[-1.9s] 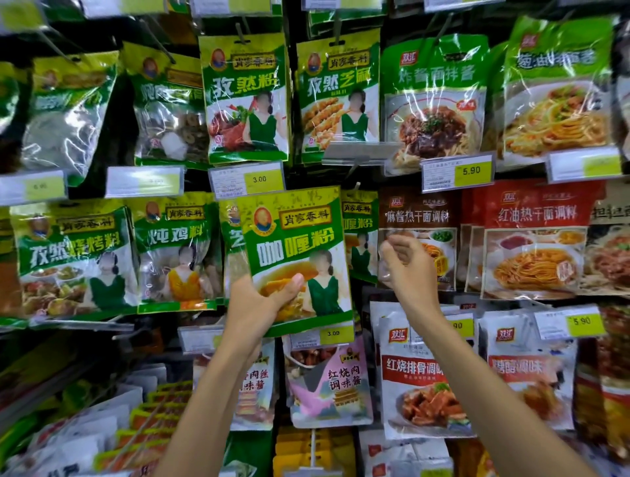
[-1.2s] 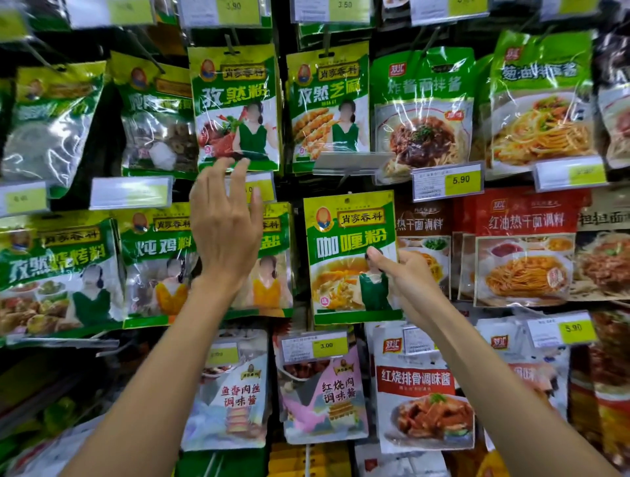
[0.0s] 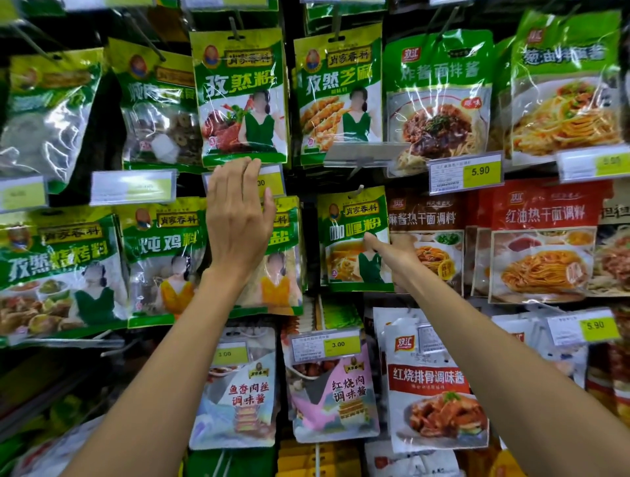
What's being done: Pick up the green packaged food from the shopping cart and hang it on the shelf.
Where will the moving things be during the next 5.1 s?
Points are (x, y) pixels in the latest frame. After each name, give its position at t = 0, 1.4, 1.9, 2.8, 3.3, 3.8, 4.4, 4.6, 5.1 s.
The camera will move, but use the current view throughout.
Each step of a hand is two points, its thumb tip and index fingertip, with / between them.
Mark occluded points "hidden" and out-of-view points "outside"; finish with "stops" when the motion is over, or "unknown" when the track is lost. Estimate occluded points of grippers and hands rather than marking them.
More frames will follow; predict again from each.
green curry powder packet: hidden hidden hidden hidden outside (523, 294) (371, 242) (367, 241) (360, 244)
green curry powder packet: hidden outside outside outside outside (398, 273) (264, 245) (261, 244) (262, 240)
left hand: (262, 185)/(250, 163) outside outside outside outside (402, 285)/(391, 269) (272, 254)/(258, 246) (268, 253)/(255, 241) (272, 247)/(248, 242)

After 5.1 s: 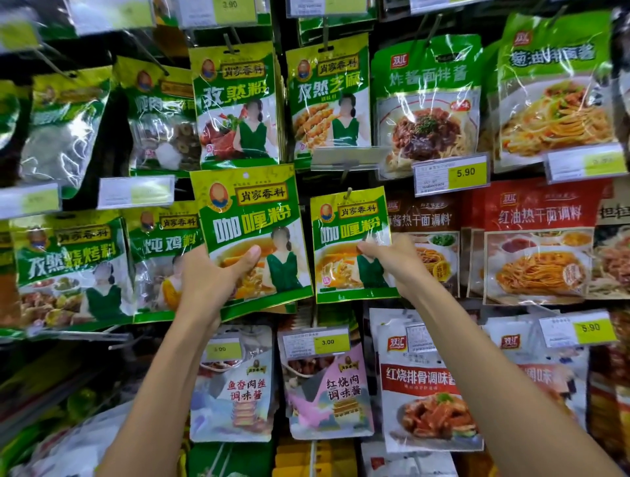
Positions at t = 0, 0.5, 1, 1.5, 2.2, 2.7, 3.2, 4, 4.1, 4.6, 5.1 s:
green curry powder packet: (252, 240) (263, 248) (325, 256) (355, 255) (353, 246) (351, 241) (351, 246) stops
left hand: (261, 247)/(239, 242) (272, 258)/(254, 251) (331, 265)/(317, 261) (251, 181)/(239, 163) (252, 184)/(241, 167) (251, 187)/(242, 167) (451, 366)/(450, 362) outside outside outside outside
right hand: (358, 242)/(369, 241) (358, 243)/(366, 251) (343, 239)/(344, 260) (371, 242)/(369, 260) (366, 238)/(376, 251) (365, 235)/(369, 250) (561, 396)/(544, 403) unknown

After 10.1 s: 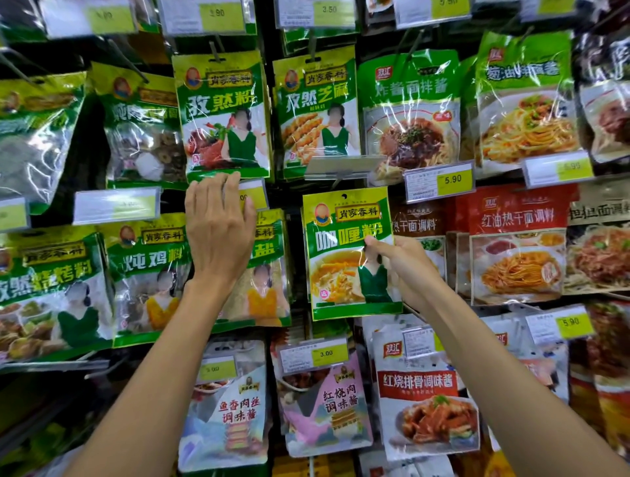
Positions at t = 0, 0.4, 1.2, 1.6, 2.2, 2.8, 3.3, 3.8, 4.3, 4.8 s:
green curry powder packet: hidden hidden hidden hidden hidden hidden hidden hidden outside (449, 290)
green curry powder packet: hidden hidden hidden hidden outside outside outside outside (611, 413) (338, 279)
left hand: (242, 194)/(227, 175) (243, 193)/(228, 174) (379, 296)/(379, 280) outside outside outside outside outside (601, 406)/(589, 395) (332, 272)/(323, 272)
right hand: (366, 239)/(374, 260) (355, 239)/(359, 250) (467, 299)/(458, 298) outside unknown

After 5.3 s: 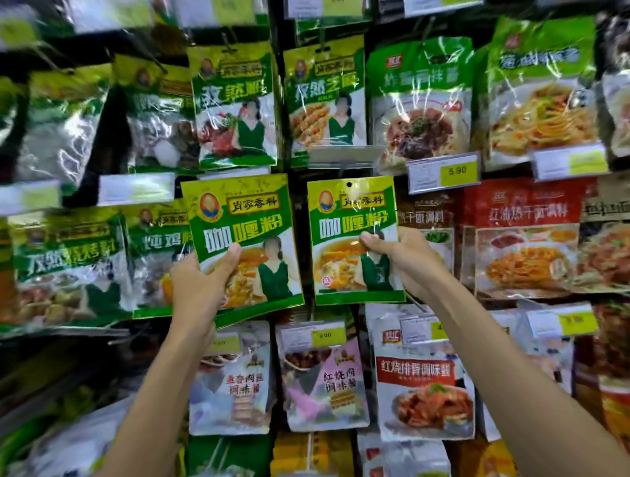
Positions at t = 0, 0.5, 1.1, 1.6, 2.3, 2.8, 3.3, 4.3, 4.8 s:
green curry powder packet: (243, 248) (249, 241) (284, 252) (343, 259) (350, 240) (350, 240) (343, 239) hidden hidden
left hand: (239, 240)/(233, 245) (247, 234)/(238, 239) (279, 249)/(274, 249) (319, 245)/(315, 265) (253, 180)/(240, 164) (254, 180)/(242, 165) (253, 184)/(243, 160) outside outside
right hand: (358, 235)/(363, 244) (347, 236)/(361, 237) (373, 238)/(387, 230) (359, 243)/(361, 266) (361, 221)/(363, 237) (361, 227)/(363, 241) (384, 233)/(388, 233) unknown

